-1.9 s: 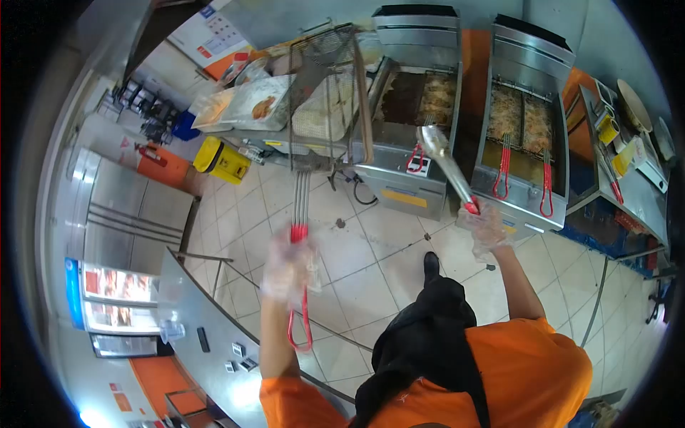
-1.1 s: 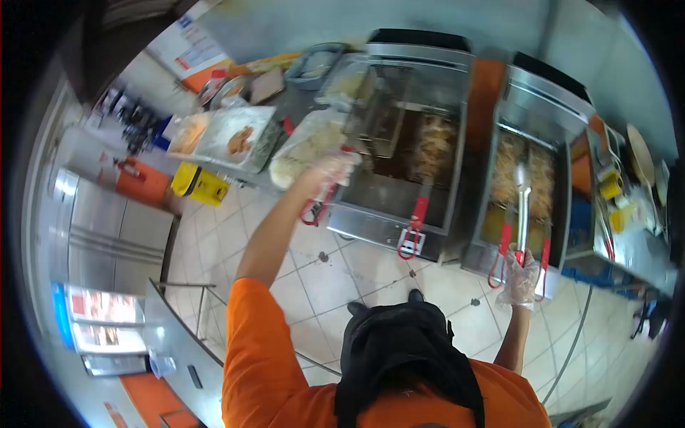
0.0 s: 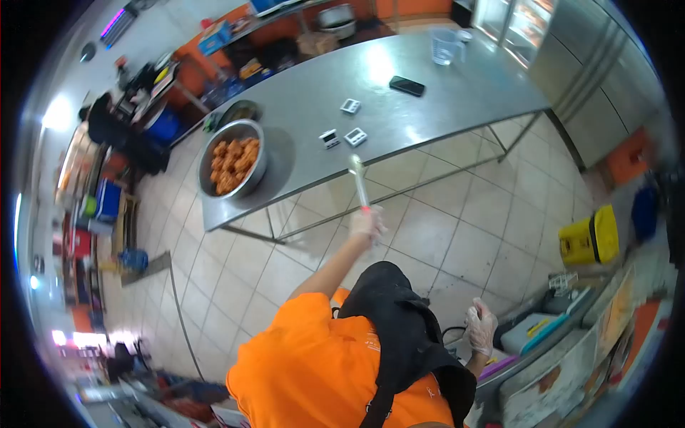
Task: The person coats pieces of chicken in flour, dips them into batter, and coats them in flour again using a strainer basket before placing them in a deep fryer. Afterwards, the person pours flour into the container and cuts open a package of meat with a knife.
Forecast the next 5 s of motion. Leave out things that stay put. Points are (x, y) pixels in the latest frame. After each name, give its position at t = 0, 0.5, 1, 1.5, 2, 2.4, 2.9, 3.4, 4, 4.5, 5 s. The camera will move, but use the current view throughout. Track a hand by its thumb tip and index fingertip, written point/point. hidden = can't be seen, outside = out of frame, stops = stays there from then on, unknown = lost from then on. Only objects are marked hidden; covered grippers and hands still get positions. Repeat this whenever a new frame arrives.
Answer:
metal tongs with red grip: (361, 188) (238, 150) hidden hidden hidden hidden hidden hidden hidden hidden hidden
batch of small chicken pieces: (546, 380) (546, 380) (546, 380) (546, 380) (546, 380) (550, 385) (552, 378) (547, 365) (559, 373) (552, 371) (553, 380)
left hand: (377, 212)/(377, 216) (244, 158)/(246, 152) (453, 164)/(457, 146) (580, 340)/(590, 335) (557, 387)/(555, 381) (548, 382)/(547, 386) (564, 377)/(564, 379) (554, 364)/(555, 366) (567, 374)/(567, 376) (571, 383)/(568, 376) (560, 380)/(559, 379)
right hand: (471, 311)/(476, 302) (488, 253)/(488, 255) (441, 325)/(443, 325) (530, 391)/(527, 389) (520, 401)/(519, 398) (559, 393)/(555, 393) (535, 403)/(530, 405) (542, 379)/(542, 382) (544, 400)/(542, 399) (530, 384)/(530, 387) (551, 387)/(546, 389)

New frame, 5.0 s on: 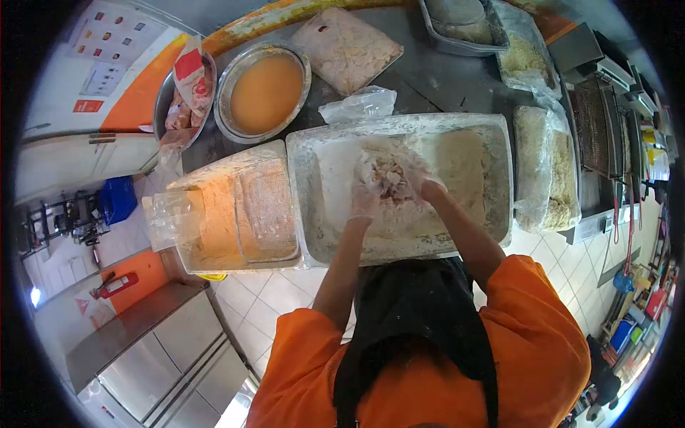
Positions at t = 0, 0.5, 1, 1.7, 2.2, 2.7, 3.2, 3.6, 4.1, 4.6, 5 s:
batch of small chicken pieces: (389, 180) (384, 197) (383, 187) (386, 180) (395, 199) (392, 196) (392, 201) (392, 198) (391, 191) (383, 177) (374, 174)
left hand: (384, 184)/(371, 169) (373, 177)/(362, 161) (378, 187)/(375, 178) (365, 162)/(353, 152) (386, 184)/(382, 180) (366, 150)/(359, 146) (380, 186)/(374, 183) (370, 198)/(367, 185) (376, 228)/(377, 222) (373, 187)/(370, 172) (371, 182)/(367, 168)
right hand: (400, 177)/(398, 162) (386, 170)/(379, 157) (392, 194)/(385, 176) (396, 159)/(391, 152) (393, 188)/(387, 170) (389, 152)/(381, 144) (388, 192)/(383, 184) (411, 184)/(407, 173) (397, 205)/(393, 191) (416, 159)/(414, 148) (388, 169)/(386, 154)

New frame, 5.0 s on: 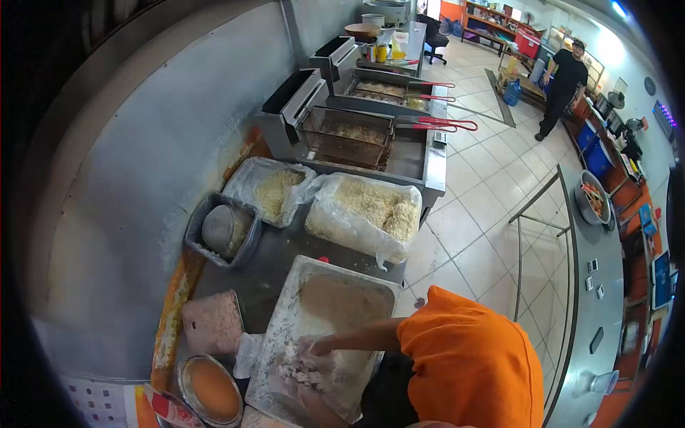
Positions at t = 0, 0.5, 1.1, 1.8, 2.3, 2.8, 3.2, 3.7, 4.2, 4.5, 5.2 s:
batch of small chicken pieces: (304, 367) (317, 363) (330, 365) (328, 361) (333, 365) (322, 366) (313, 360) (313, 360) (315, 361) (319, 362) (310, 363)
left hand: (307, 372)/(297, 369) (304, 359)/(293, 356) (314, 374)/(310, 371) (284, 374)/(290, 370) (312, 375)/(319, 370) (291, 387)/(295, 387) (342, 374)/(342, 376) (305, 378)/(299, 377) (311, 368)/(302, 365) (300, 376)/(284, 374) (287, 369)/(276, 369)
right hand: (301, 359)/(293, 353) (300, 337)/(294, 331) (316, 369)/(308, 364) (304, 350)/(299, 347) (318, 369)/(312, 367) (315, 323)/(312, 316) (349, 363)/(341, 367) (310, 343)/(303, 341) (312, 352)/(304, 351) (295, 352)/(291, 349) (296, 362)/(289, 362)

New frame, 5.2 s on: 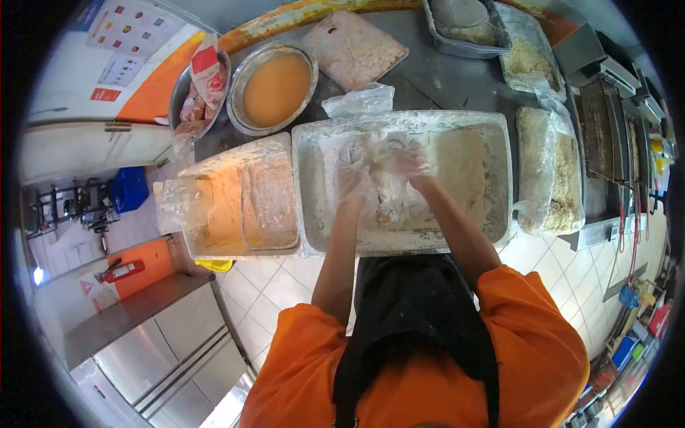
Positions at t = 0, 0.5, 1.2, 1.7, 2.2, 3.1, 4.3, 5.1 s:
clear plastic strainer basket: (270, 204) (270, 204) (283, 193) (232, 191) (461, 155) (474, 165) (481, 164) (415, 170)
left hand: (374, 158)/(361, 144) (366, 205)/(356, 188) (351, 226)/(345, 209) (350, 223)/(346, 208) (350, 196)/(343, 187) (351, 163)/(341, 164) (359, 158)/(350, 160) (374, 163)/(365, 159)
right hand: (385, 163)/(379, 154) (419, 181)/(419, 167) (240, 224)/(241, 221) (180, 185)/(173, 181) (466, 134)/(477, 130) (500, 149)/(501, 141) (500, 172)/(506, 162) (416, 176)/(422, 163)

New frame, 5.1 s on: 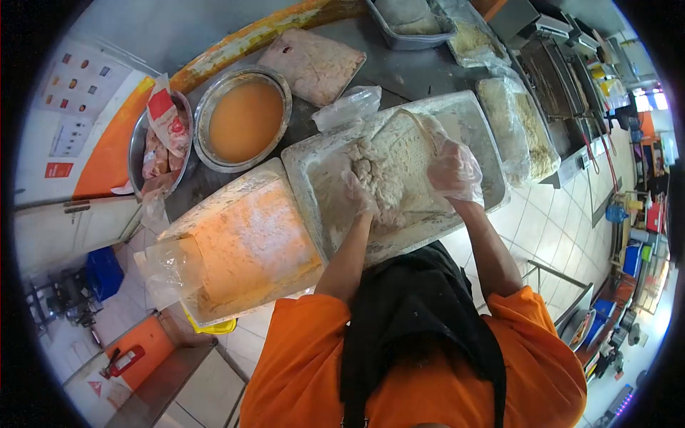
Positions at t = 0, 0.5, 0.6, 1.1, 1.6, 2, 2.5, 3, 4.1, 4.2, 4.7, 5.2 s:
batch of small chicken pieces: (377, 177) (395, 172) (388, 176) (365, 181) (398, 167) (385, 178) (393, 178) (407, 169) (388, 175) (398, 175) (385, 178) (385, 174)
clear plastic strainer basket: (415, 160) (433, 168) (427, 169) (378, 179) (412, 171) (393, 178) (404, 179) (408, 176) (409, 173) (410, 173) (408, 175) (395, 182)
left hand: (369, 167)/(356, 167) (368, 169)/(352, 167) (363, 175)/(346, 172) (345, 192)/(340, 182) (361, 207)/(352, 187) (356, 203)/(356, 201) (387, 197)/(370, 188) (392, 192)/(373, 182) (358, 208)/(342, 197) (361, 208)/(347, 195) (378, 219)/(358, 195) (362, 202)/(351, 189)
right hand: (436, 159)/(436, 146) (469, 160)/(464, 144) (462, 159)/(457, 146) (431, 159)/(426, 159) (442, 153)/(440, 149) (435, 166)/(432, 152) (437, 152)/(437, 157) (440, 155)/(437, 140) (444, 147)/(434, 154) (448, 144)/(440, 154) (442, 154)/(429, 154) (434, 163)/(430, 157)

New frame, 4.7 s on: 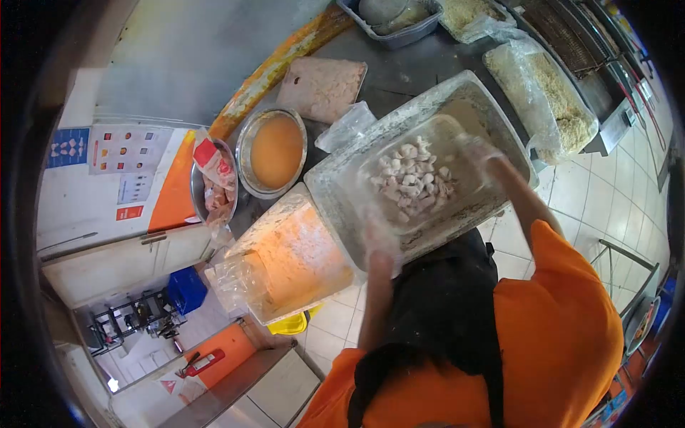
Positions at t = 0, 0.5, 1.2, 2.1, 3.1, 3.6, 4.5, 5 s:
batch of small chicken pieces: (412, 179) (413, 174) (368, 143) (277, 133) (274, 157) stops
clear plastic strainer basket: (420, 175) (408, 185) (356, 150) (239, 146) (358, 94) (440, 137) (449, 142) (446, 169)
left hand: (388, 225)/(369, 205) (372, 210)/(367, 199) (343, 227)/(361, 218) (388, 214)/(389, 203) (373, 198)/(364, 192) (379, 164)/(364, 165) (379, 188)/(371, 181) (400, 195)/(391, 187)
right hand: (456, 145)/(447, 147) (447, 158)/(446, 151) (398, 102)/(395, 97) (208, 132)/(207, 124) (396, 25)/(411, 17) (470, 124)/(467, 104) (485, 121)/(483, 115) (488, 152)/(479, 130)

